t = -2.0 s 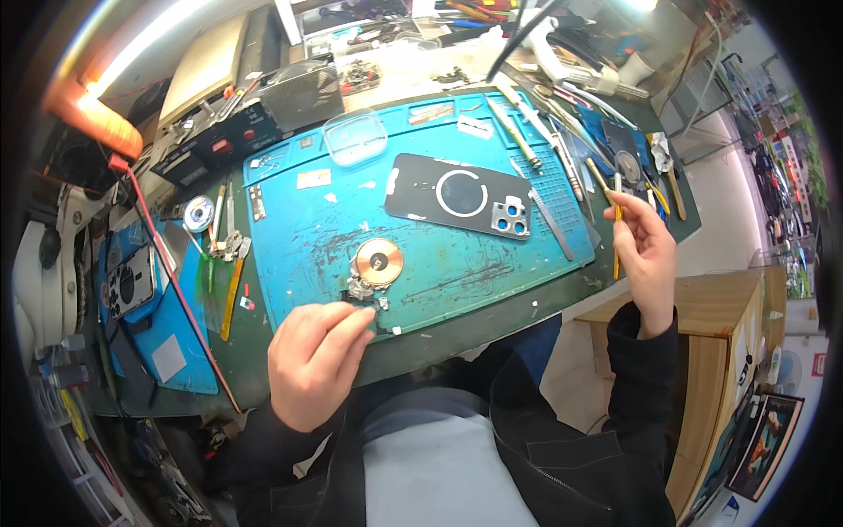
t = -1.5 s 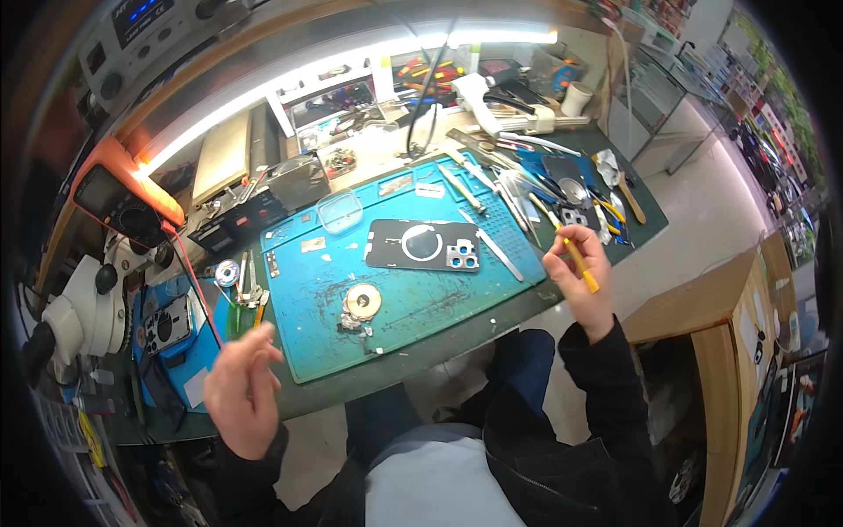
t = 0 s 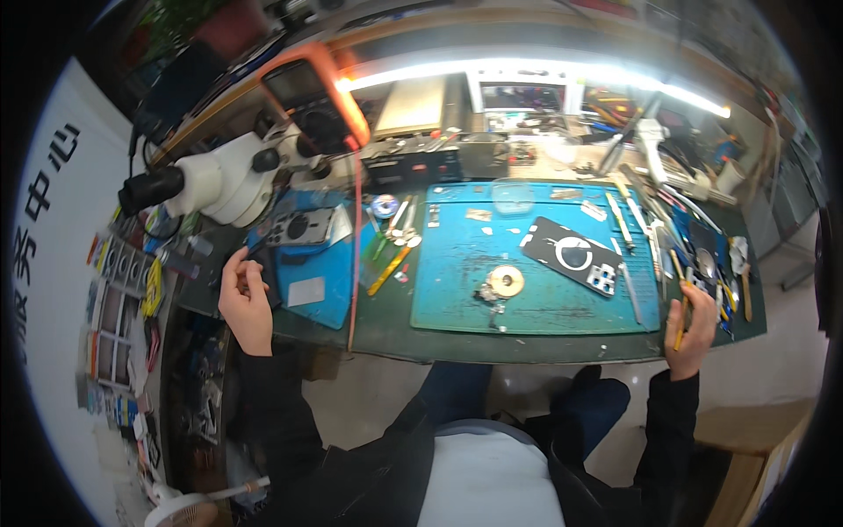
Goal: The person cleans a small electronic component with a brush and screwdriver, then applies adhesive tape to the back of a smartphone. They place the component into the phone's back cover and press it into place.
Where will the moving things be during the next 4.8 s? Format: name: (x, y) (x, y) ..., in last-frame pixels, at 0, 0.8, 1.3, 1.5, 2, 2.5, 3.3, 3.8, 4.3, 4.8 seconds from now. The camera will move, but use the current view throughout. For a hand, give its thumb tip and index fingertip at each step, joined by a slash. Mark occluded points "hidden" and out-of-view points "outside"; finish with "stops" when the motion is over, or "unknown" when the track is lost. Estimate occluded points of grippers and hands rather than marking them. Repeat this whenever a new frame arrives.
gold-handled scraper knife: (682, 316) (684, 306) (654, 190) (657, 217) (655, 311) (580, 312) (574, 311) (624, 301) (700, 274) (705, 315)
small translucent squeeze bottle: hidden hidden hidden hidden (617, 304) (539, 313) (536, 310) (587, 286) (663, 256) (651, 253)
left hand: (245, 265)/(241, 249) (234, 272)/(232, 257) (380, 270)/(385, 245) (423, 315)/(431, 294) (482, 348)/(494, 323) (483, 354)/(494, 326) (484, 355)/(493, 326) (482, 353)/(494, 326) (478, 348)/(489, 319) (483, 348)/(492, 316)
right hand: (681, 302)/(687, 288) (681, 297)/(687, 285) (625, 192)/(641, 167) (618, 144)/(628, 134) (604, 326)/(634, 284) (545, 337)/(538, 303) (543, 330)/(533, 304) (586, 313)/(605, 276) (668, 266)/(690, 246) (700, 316)/(705, 276)

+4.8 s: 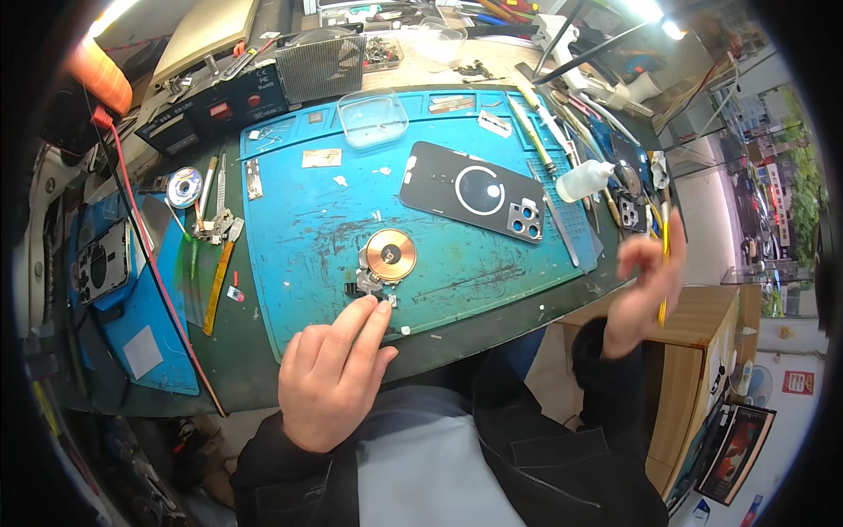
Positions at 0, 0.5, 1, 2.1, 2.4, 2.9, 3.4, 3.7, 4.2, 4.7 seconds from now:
gold-handled scraper knife: (664, 261) (471, 358) (465, 355) (494, 329) (487, 329) (465, 344) stops
copper wireless charging coil with flex cable: (390, 256) (395, 253) (394, 253) (390, 262) (363, 268) stops
left hand: (385, 347)/(386, 308) (382, 343)/(387, 304) (383, 345)/(388, 310) (346, 307)/(354, 242) (352, 325)/(361, 277) (363, 334)/(383, 295) stops
right hand: (663, 267)/(654, 210) (446, 358)/(440, 332) (445, 353)/(435, 328) (474, 320)/(474, 302) (462, 327)/(463, 304) (447, 344)/(442, 322) (444, 346)/(439, 322) stops

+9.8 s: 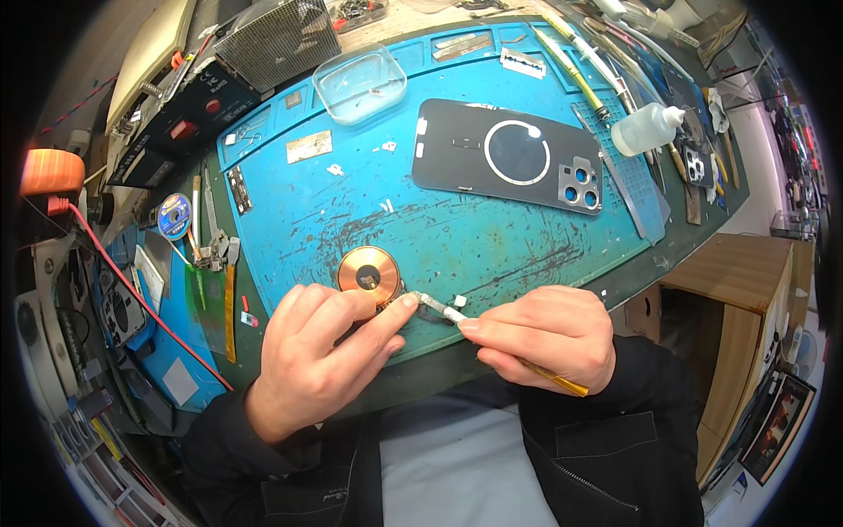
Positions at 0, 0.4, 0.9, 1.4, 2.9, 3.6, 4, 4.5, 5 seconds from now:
gold-handled scraper knife: (502, 348) (502, 344) (521, 338) (492, 319) hidden hidden (675, 182) stops
small translucent squeeze bottle: (645, 129) (645, 129) (645, 129) (645, 129) outside hidden hidden hidden hidden
copper wireless charging coil with flex cable: (367, 277) (371, 273) (376, 279) (376, 279) (376, 279) (376, 279) (387, 262) (351, 224) (413, 435)
black phone back cover: (508, 154) (508, 154) (508, 154) (508, 154) (508, 154) (499, 137) (513, 171) (499, 232) (517, 240)
left hand: (387, 340)/(411, 301) (389, 344)/(414, 298) (389, 353)/(380, 340) (388, 465)/(360, 462) (284, 340)/(275, 334) (328, 300)/(365, 259) (364, 297)/(421, 268) (320, 249)/(305, 154) (384, 431)/(390, 497)
right hand: (482, 349)/(470, 325) (481, 347)/(467, 321) (494, 338)/(486, 312) (462, 336)/(455, 306) outside (520, 181)/(507, 80) (532, 211)/(527, 101) (518, 251)/(500, 150) (456, 424)/(432, 418)

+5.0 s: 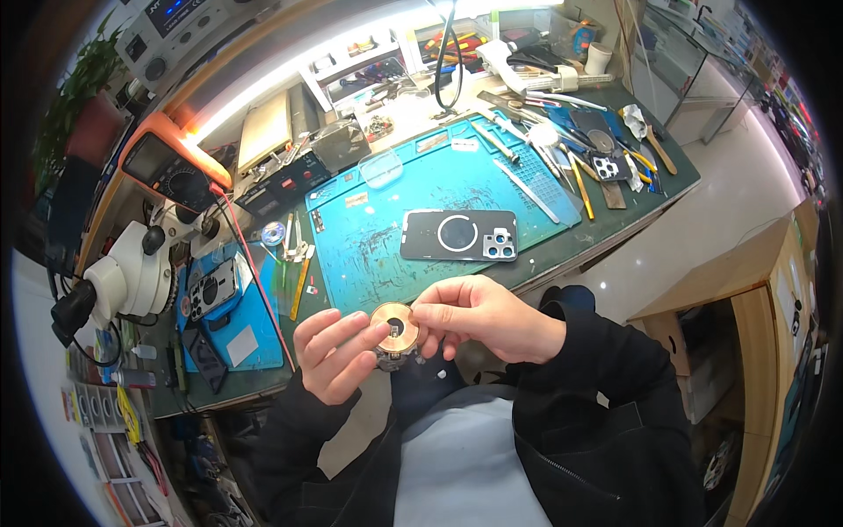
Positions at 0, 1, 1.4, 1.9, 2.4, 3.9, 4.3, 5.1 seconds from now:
copper wireless charging coil with flex cable: (394, 328) (430, 322) (448, 312) (444, 273) (481, 250) (457, 237) stops
left hand: (380, 341)/(369, 349) (407, 319)/(410, 313) (420, 318)/(445, 300) (444, 269)/(445, 267) (454, 248)/(463, 244) (440, 237)/(439, 233) stops
right hand: (416, 311)/(409, 325) (445, 309)/(443, 310) (458, 293)/(460, 307) (505, 273)/(487, 297) (494, 262)/(488, 262) (528, 259)/(523, 240) (523, 268)/(515, 243) (522, 271)/(513, 244)

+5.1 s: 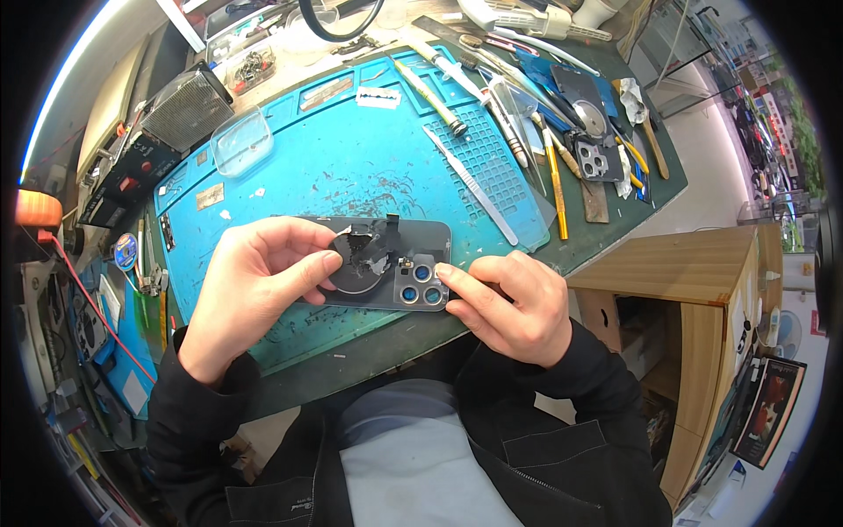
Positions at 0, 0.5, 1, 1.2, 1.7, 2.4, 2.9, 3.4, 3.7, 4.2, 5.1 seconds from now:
right hand: (453, 302)/(444, 270) (455, 306)/(443, 275) (455, 306)/(443, 276) (455, 304)/(445, 269) (426, 335)/(416, 266) (424, 335)/(418, 263) (422, 338)/(419, 263) (426, 330)/(415, 262) (426, 332)/(413, 264) stops

